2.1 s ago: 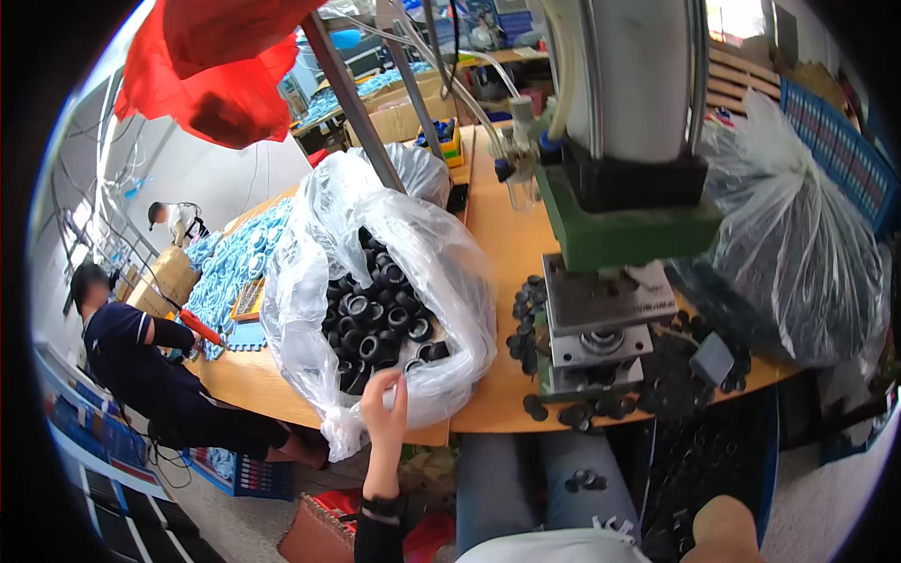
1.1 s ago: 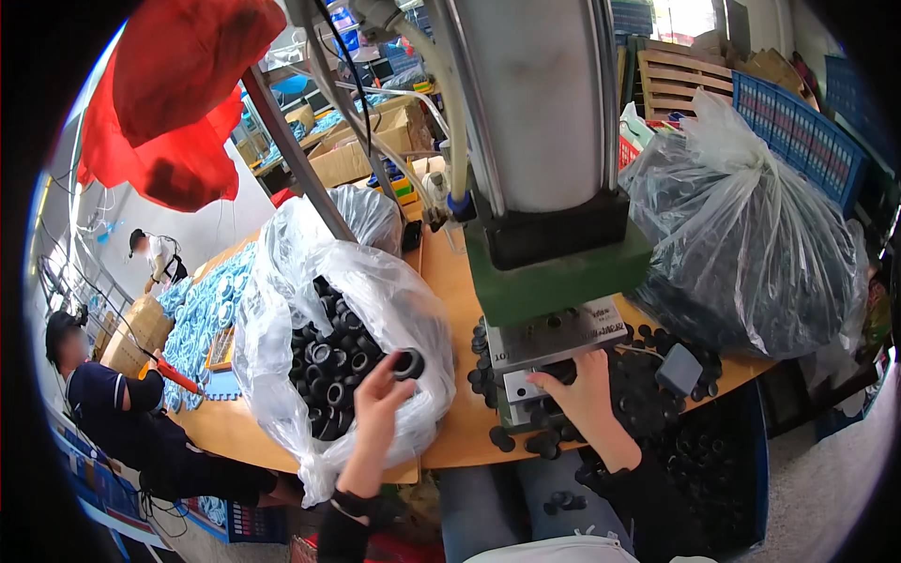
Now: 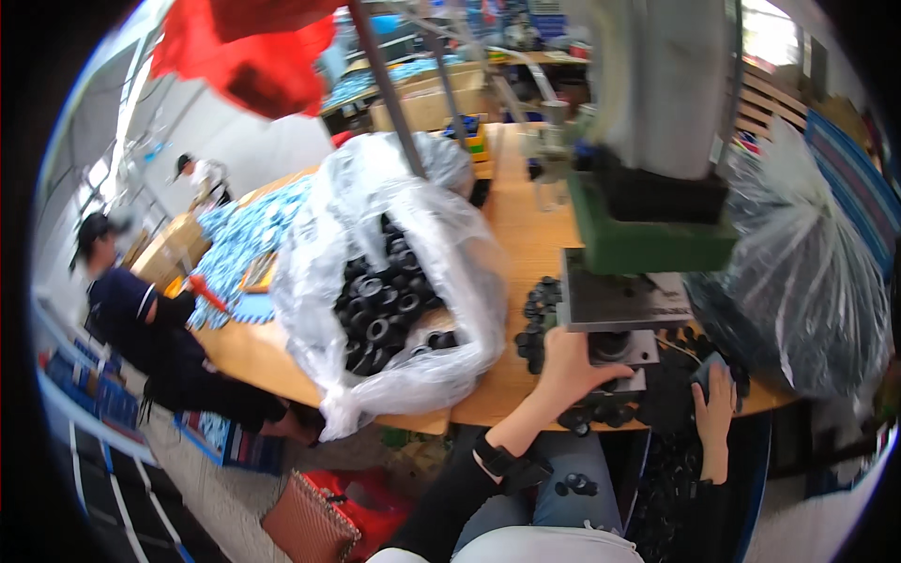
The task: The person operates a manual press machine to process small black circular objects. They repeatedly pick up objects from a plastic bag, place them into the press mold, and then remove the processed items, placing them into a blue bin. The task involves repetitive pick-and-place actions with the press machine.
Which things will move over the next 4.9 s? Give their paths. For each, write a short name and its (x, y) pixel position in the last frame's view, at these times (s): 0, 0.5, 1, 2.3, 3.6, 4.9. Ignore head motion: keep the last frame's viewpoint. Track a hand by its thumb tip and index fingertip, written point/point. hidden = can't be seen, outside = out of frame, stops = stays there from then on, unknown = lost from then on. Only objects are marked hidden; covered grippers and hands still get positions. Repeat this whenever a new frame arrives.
small black rubber tire: hidden hidden (457, 326) (614, 352) (715, 487) hidden
left hand: (624, 361)/(601, 318) (394, 335)/(376, 325) (473, 346)/(450, 311) (375, 339)/(359, 332) (618, 356)/(605, 328) (471, 405)/(461, 378)
right hand: (697, 388)/(716, 365) (682, 383)/(697, 359) (593, 348)/(618, 323) (685, 385)/(695, 362) (705, 484)/(725, 478) outside

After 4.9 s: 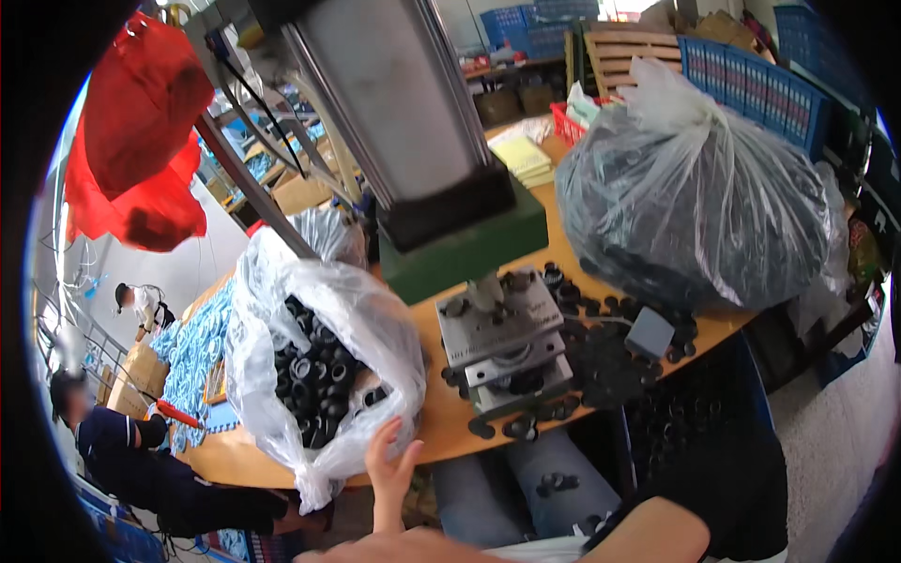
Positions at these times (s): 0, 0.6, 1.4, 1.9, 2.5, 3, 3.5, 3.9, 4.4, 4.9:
small black rubber tire: (512, 353) (512, 353) (512, 353) (512, 353) (503, 353) (525, 354) (697, 432) hidden hidden hidden
small black rubber tire: hidden hidden (329, 382) (462, 375) (452, 397) (462, 377) (509, 353) (516, 351) (516, 351) (525, 347)
left hand: (417, 445)/(399, 424) (330, 399)/(318, 394) (331, 385)/(317, 375) (451, 396)/(431, 365) (474, 414)/(442, 383) (480, 394)/(448, 363) (524, 353)/(506, 340) (513, 382)/(476, 343) (345, 380)/(315, 365) (327, 371)/(316, 361)
right hand: outside outside outside (562, 541)/(541, 501) (504, 345)/(530, 297) (512, 361)/(530, 325) (684, 436)/(713, 408) (632, 354)/(645, 325) (596, 353)/(605, 320) (505, 351)/(523, 318)

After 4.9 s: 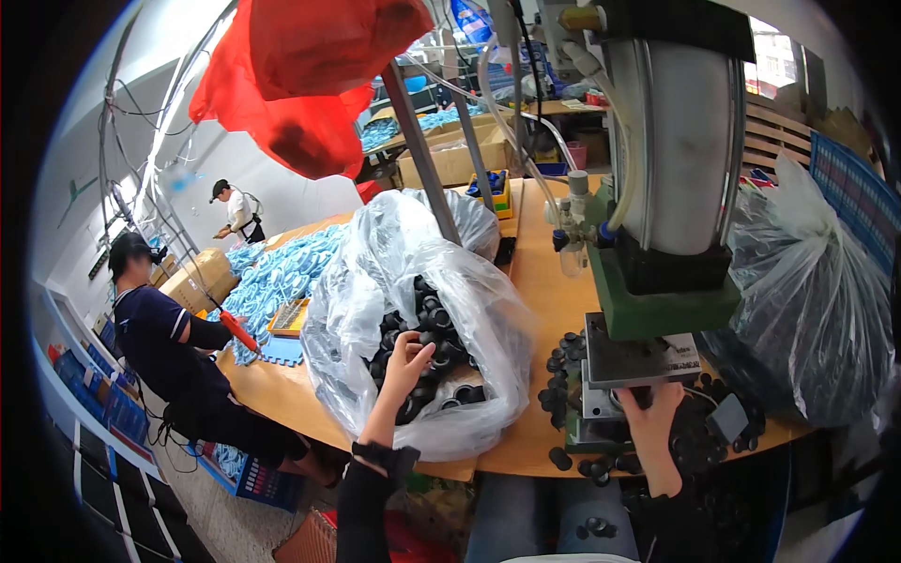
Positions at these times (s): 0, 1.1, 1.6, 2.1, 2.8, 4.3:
small black rubber tire: (427, 342) (624, 398) (634, 403) (647, 392) (748, 482) hidden
small black rubber tire: hidden hidden hidden hidden (608, 400) (626, 389)
left hand: (433, 351)/(423, 337) (637, 416)/(626, 379) (429, 374)/(414, 363) (442, 376)/(426, 364) (617, 413)/(616, 374) (642, 388)/(626, 362)
right hand: (618, 393)/(645, 368) (709, 437)/(730, 412) (699, 425)/(710, 403) (626, 384)/(648, 366) (738, 483)/(756, 467) (723, 443)/(742, 425)

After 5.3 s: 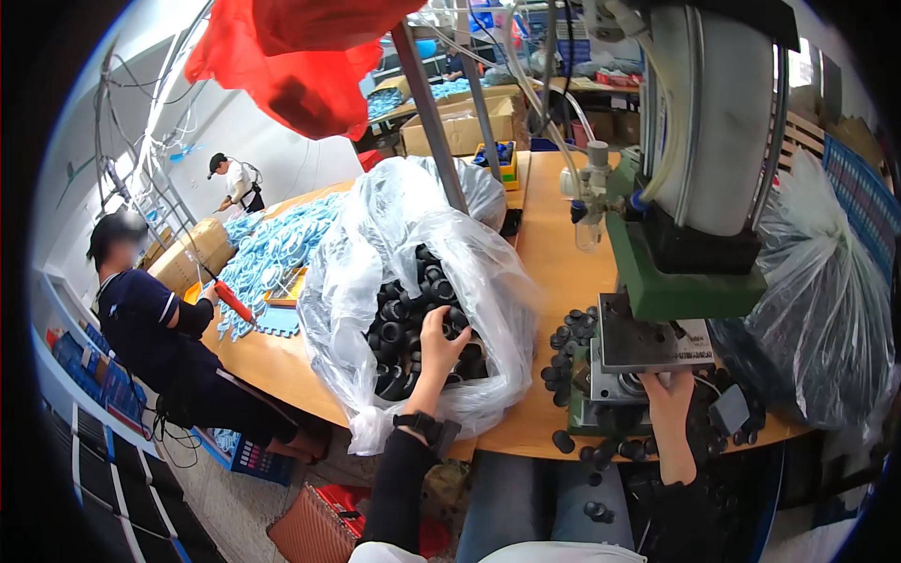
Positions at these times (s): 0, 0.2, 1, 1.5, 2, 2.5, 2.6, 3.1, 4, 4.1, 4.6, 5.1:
small black rubber tire: (455, 322) (473, 345) (614, 381) (638, 378) (641, 379) (719, 434) (732, 475) hidden hidden hidden hidden hidden
small black rubber tire: hidden hidden hidden hidden (454, 331) (610, 385) (619, 384) (627, 377) (640, 380) (637, 381) (708, 446) (702, 533)
small black rubber tire: hidden hidden hidden hidden hidden hidden hidden hidden hidden (446, 330) (613, 382) (623, 382)
left hand: (463, 330)/(445, 310) (496, 363)/(476, 324) (642, 389)/(627, 361) (461, 344)/(446, 334) (461, 344)/(437, 323) (622, 395)/(612, 366) (636, 389)/(626, 364) (634, 404)/(626, 355) (447, 339)/(436, 319) (456, 337)/(445, 316) (622, 396)/(605, 359) (638, 394)/(628, 369)
right hand: (634, 371)/(650, 351) (626, 389)/(656, 363) (714, 493)/(745, 477) (706, 406)/(717, 392) (627, 375)/(643, 356) (702, 442)/(729, 424) (717, 480)/(742, 467) (719, 451)/(748, 429) (621, 376)/(636, 357) (621, 377)/(639, 359) (694, 451)/(722, 432) (689, 535)/(720, 528)

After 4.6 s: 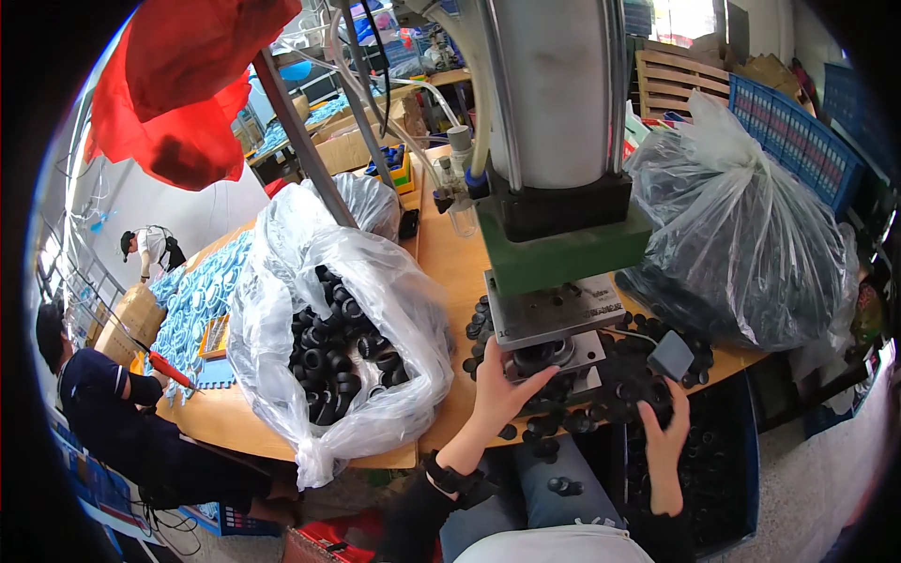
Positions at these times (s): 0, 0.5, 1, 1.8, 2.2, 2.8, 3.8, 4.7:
small black rubber tire: (656, 398) (686, 479) hidden hidden hidden hidden hidden hidden
small black rubber tire: (532, 359) (544, 356) (552, 354) (568, 352) (635, 381) hidden hidden hidden
small black rubber tire: hidden hidden hidden (386, 355) (497, 366) (537, 360) (554, 350) (706, 463)
left hand: (546, 371)/(518, 338) (563, 365)/(546, 343) (530, 380)/(508, 348) (382, 356)/(370, 333) (498, 381)/(470, 338) (560, 359)/(546, 336) (376, 352)/(356, 335) (563, 363)/(545, 336)
right hand: (642, 406)/(667, 382) (672, 484)/(703, 469) (657, 368)/(670, 344) (549, 351)/(566, 326) (624, 390)/(647, 363) (687, 468)/(720, 450) (569, 367)/(589, 330) (698, 459)/(715, 452)

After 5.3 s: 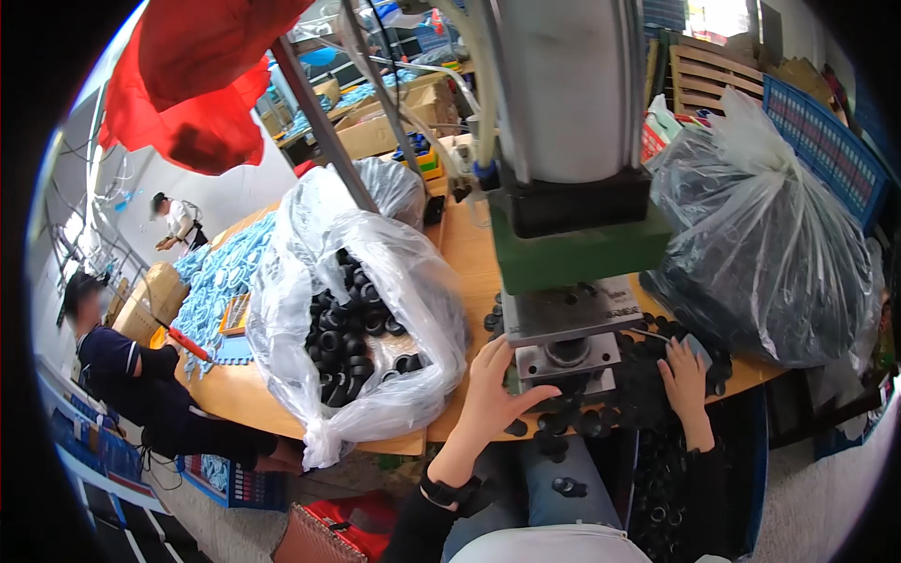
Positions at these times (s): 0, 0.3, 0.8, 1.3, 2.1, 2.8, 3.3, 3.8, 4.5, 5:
small black rubber tire: (566, 349) (566, 349) (576, 352) (600, 356) (695, 471) hidden hidden hidden hidden hidden
small black rubber tire: hidden hidden hidden (393, 320) (571, 350) (573, 345) (582, 349) (589, 354) (710, 476) hidden
small black rubber tire: hidden hidden hidden hidden hidden hidden hidden (431, 340) (522, 369) (563, 355)
left hand: (551, 387)/(528, 339) (407, 353)/(394, 340) (424, 327)/(410, 305) (399, 321)/(390, 306) (552, 340)/(541, 332) (588, 357)/(562, 328) (392, 345)/(381, 320) (442, 355)/(424, 327) (540, 383)/(522, 345) (587, 353)/(568, 326)
right hand: (667, 365)/(681, 341) (676, 366)/(687, 340) (566, 355)/(591, 320) (588, 371)/(618, 338) (685, 470)/(705, 459) (667, 364)/(682, 342) (655, 377)/(671, 347) (571, 358)/(598, 329) (700, 475)/(721, 467) (692, 473)/(721, 464)

